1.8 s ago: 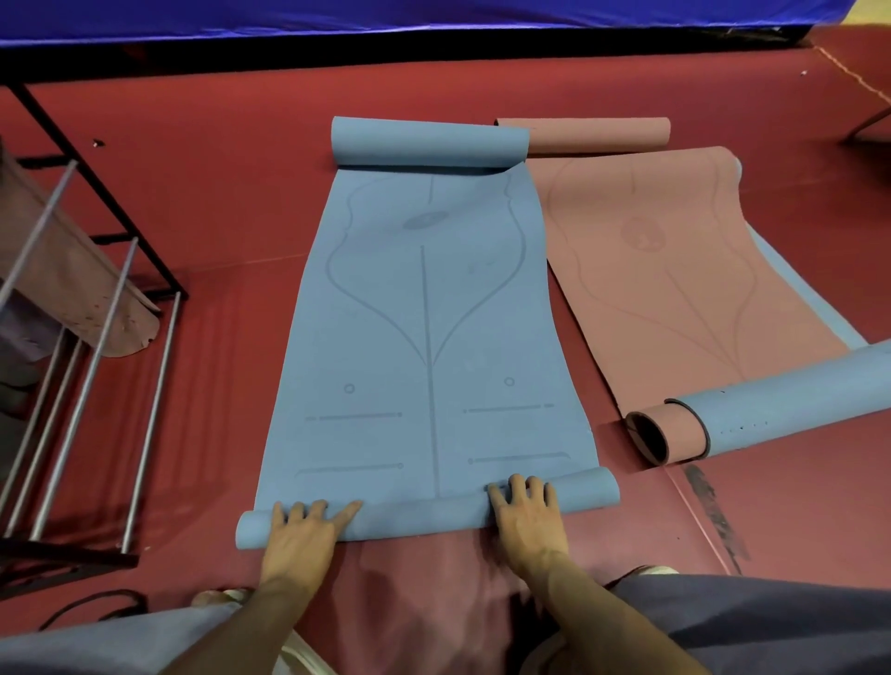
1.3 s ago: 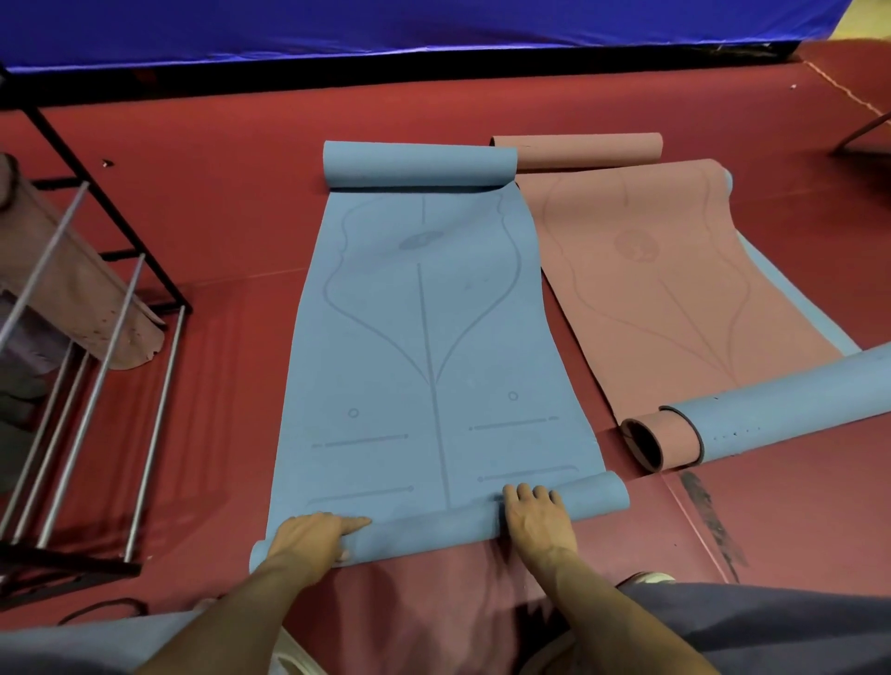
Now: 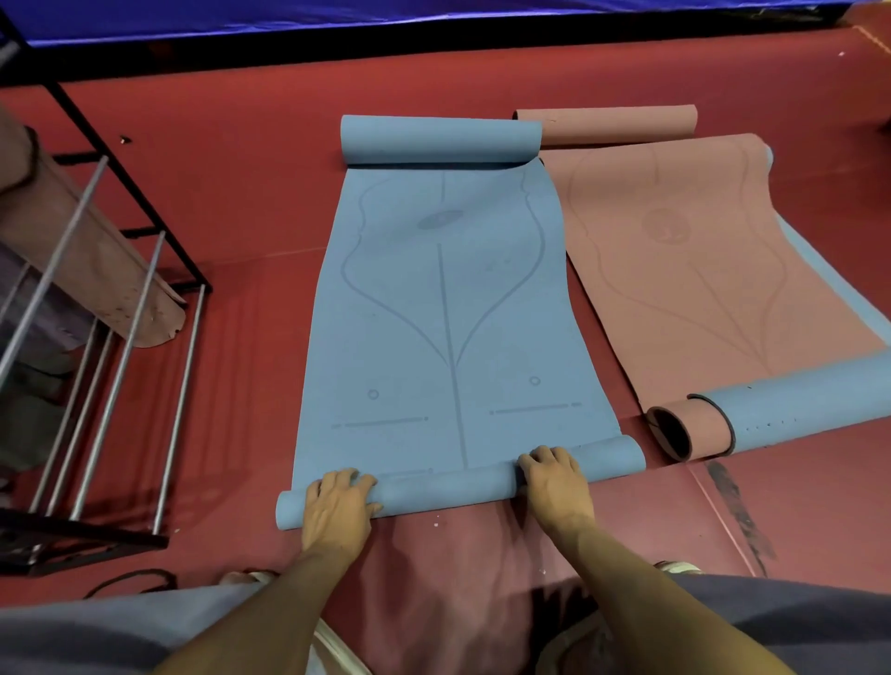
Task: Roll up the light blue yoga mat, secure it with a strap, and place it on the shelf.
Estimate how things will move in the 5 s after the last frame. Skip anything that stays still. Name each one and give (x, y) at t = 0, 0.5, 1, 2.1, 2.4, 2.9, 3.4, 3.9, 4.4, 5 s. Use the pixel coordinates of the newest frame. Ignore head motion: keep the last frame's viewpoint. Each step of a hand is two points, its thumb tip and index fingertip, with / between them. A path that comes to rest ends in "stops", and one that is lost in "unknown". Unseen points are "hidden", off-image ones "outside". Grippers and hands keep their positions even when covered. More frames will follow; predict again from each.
light blue yoga mat: (448, 320) (447, 315) (447, 313) (448, 304) stops
left hand: (376, 515)/(372, 494) (387, 510)/(371, 482) (374, 513)/(365, 490) (358, 468)/(379, 437) (344, 489)/(356, 455) (331, 494)/(357, 440) (359, 488)/(370, 460) (351, 461)/(359, 440) (374, 470)/(379, 441) (399, 465)/(382, 434)
right hand: (543, 496)/(531, 484) (528, 489)/(526, 474) (527, 485)/(532, 471) (538, 445)/(528, 436) (533, 449)/(528, 443) (501, 462)/(517, 429) (510, 458)/(531, 435) (507, 434)/(521, 421) (495, 453)/(518, 433) (490, 439)/(512, 421)

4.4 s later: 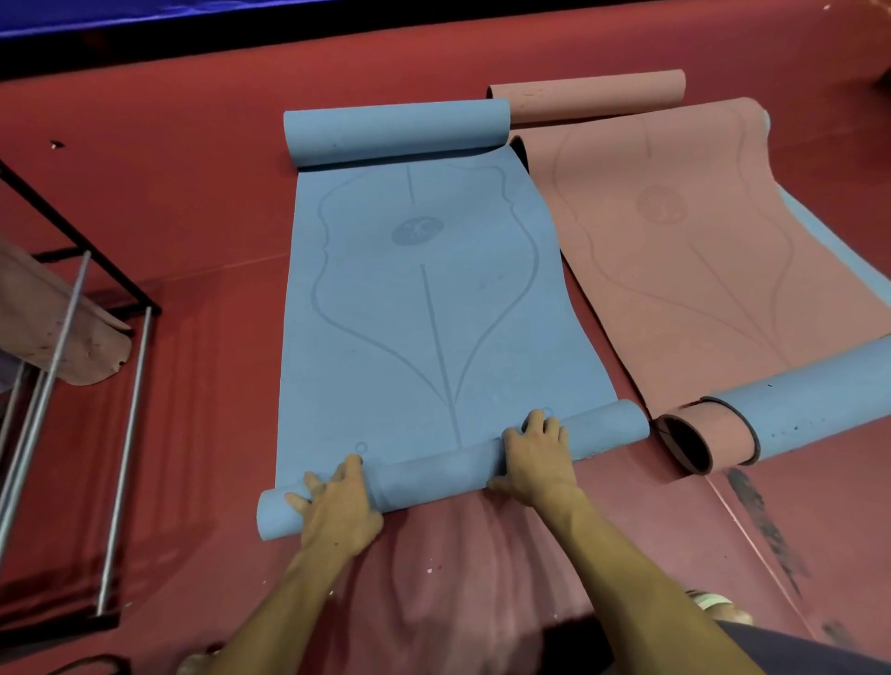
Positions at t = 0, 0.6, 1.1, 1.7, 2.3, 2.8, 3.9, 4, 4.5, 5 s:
light blue yoga mat: (432, 315) (430, 312) (430, 310) (431, 331) (428, 325) (428, 321) (424, 309) (423, 310) (423, 339) (422, 334)
left hand: (355, 514)/(359, 477) (384, 505)/(362, 470) (376, 497)/(362, 474) (384, 531)/(382, 494) (378, 497)/(390, 466) (390, 525)/(386, 491) (379, 487)/(380, 445) (382, 489)/(384, 452) unknown
right hand: (492, 482)/(516, 456) (485, 467)/(509, 442) (520, 466)/(514, 450) (533, 466)/(522, 454) (492, 479)/(508, 451) (527, 481)/(517, 461) (504, 459)/(508, 433) (510, 456)/(510, 434) (515, 498)/(514, 470) (491, 475)/(504, 449)

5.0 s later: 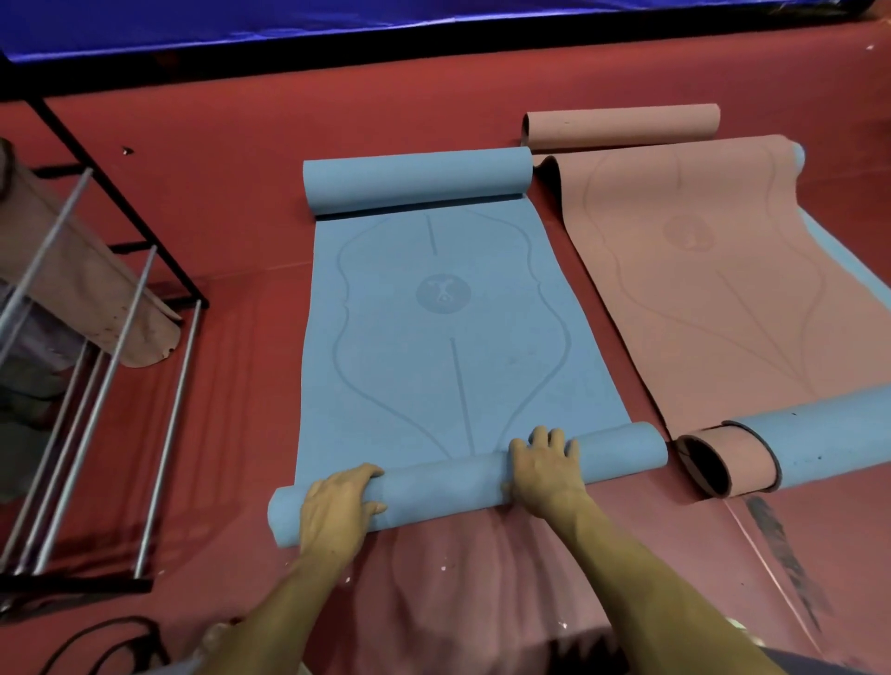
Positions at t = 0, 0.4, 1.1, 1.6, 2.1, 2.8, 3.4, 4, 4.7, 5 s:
light blue yoga mat: (451, 340) (451, 338) (449, 331) (450, 326) (449, 323) (447, 315) (445, 310) (447, 321) (448, 335) (448, 334)
left hand: (382, 504)/(382, 472) (397, 531)/(381, 472) (383, 504)/(383, 448) (384, 492)/(374, 452) (379, 482)/(365, 452) (378, 480)/(361, 446) (377, 472)/(363, 419) (376, 483)/(365, 454) (377, 505)/(374, 463) (381, 493)/(378, 434)
right hand: (509, 480)/(523, 456) (505, 471)/(520, 447) (541, 490)/(543, 457) (538, 481)/(546, 451) (519, 459)/(537, 425) (509, 435)/(535, 405) (521, 451)/(529, 392) (540, 460)/(541, 440) (547, 472)/(536, 449) (526, 440)/(527, 426)

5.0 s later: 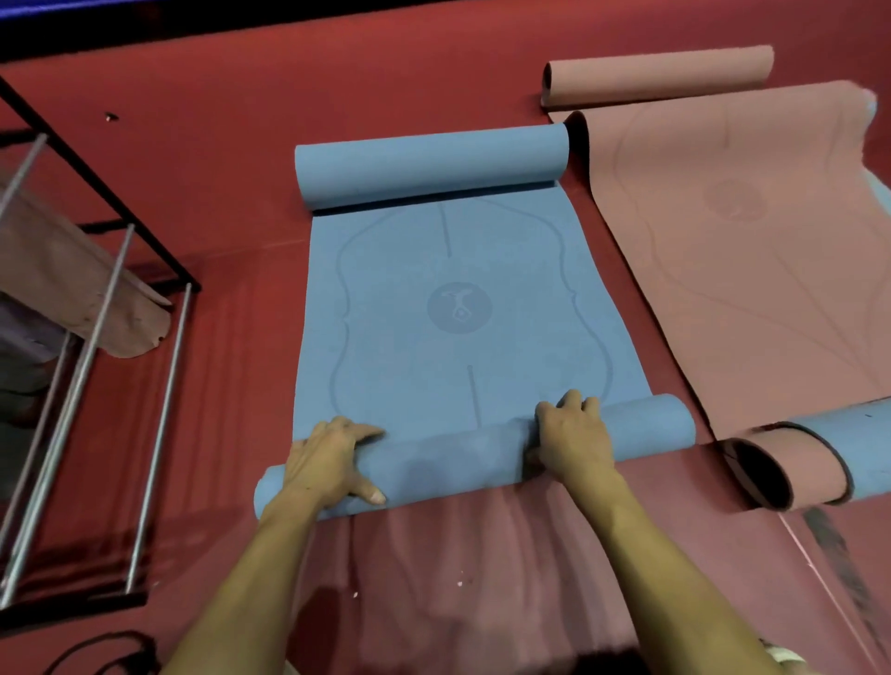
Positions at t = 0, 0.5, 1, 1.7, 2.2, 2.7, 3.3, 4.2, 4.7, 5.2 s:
light blue yoga mat: (462, 323) (461, 314) (461, 309) (458, 302) (454, 309) (458, 352) (453, 340) (450, 330) (449, 323) (449, 317)
left hand: (389, 506)/(385, 437) (385, 469)/(380, 425) (370, 444)/(388, 417) (391, 470)/(391, 419) (405, 464)/(400, 424) (403, 515)/(408, 465) (398, 479)/(409, 438) (427, 462)/(402, 433) (420, 443)/(405, 416) (414, 444)/(396, 423)
right hand: (551, 442)/(552, 427) (507, 469)/(529, 434) (501, 443)/(528, 416) (496, 440)/(522, 387) (509, 439)/(524, 396) (531, 474)/(533, 448) (513, 476)/(522, 435) (501, 440)/(510, 409) (504, 430)/(506, 412) (507, 432)/(515, 402)

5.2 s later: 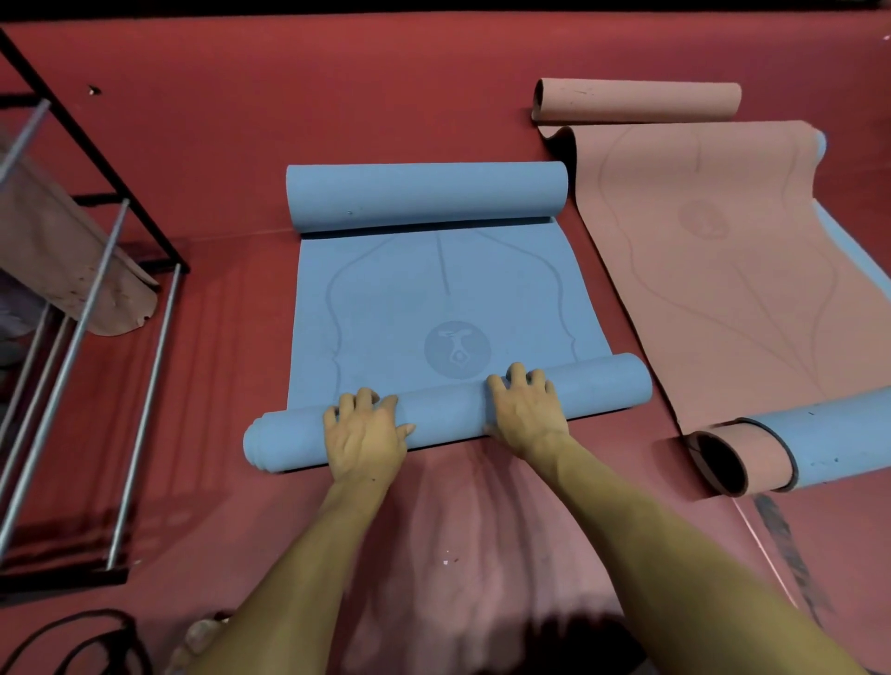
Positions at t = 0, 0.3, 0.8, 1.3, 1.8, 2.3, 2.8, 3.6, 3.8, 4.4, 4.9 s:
light blue yoga mat: (445, 309) (446, 303) (446, 297) (453, 327) (458, 329) (459, 323) (459, 318) (459, 308) (458, 306) (461, 336) (463, 346)
left hand: (408, 428)/(390, 408) (413, 444)/(384, 404) (398, 430)/(380, 373) (408, 469)/(396, 421) (403, 461)/(391, 402) (397, 432)/(381, 400) (391, 419)/(391, 395) (414, 429)/(391, 367) (403, 435)/(390, 363) (397, 459)/(397, 410) (397, 455)/(380, 393)
right hand: (496, 420)/(503, 392) (481, 425)/(497, 382) (481, 428)/(498, 361) (503, 451)/(519, 402) (496, 440)/(510, 399) (492, 417)/(506, 384) (489, 430)/(518, 387) (493, 423)/(511, 373) (491, 422)/(505, 363) (509, 434)/(521, 391) (507, 435)/(515, 396)

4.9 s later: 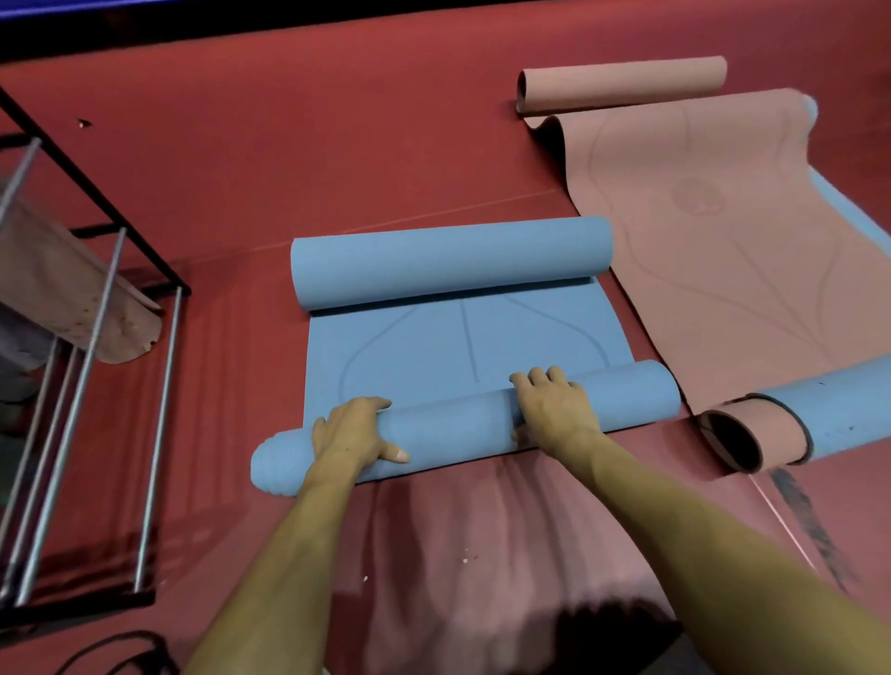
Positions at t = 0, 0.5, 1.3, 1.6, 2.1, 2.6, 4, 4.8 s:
light blue yoga mat: (465, 345) (462, 340) (460, 331) (459, 326) (459, 318) (461, 361) (458, 350) (456, 344)
left hand: (409, 458)/(387, 398) (402, 427)/(401, 392) (412, 404)/(402, 372) (430, 423)/(394, 377) (402, 427)/(383, 371) (406, 464)/(387, 421) (407, 414)/(400, 379) (423, 431)/(394, 362)
right hand: (517, 430)/(521, 390) (512, 406)/(521, 377) (506, 401)/(519, 361) (501, 391)/(518, 354) (517, 405)/(523, 346) (517, 440)/(531, 375) (509, 393)/(513, 357) (510, 406)/(507, 340)

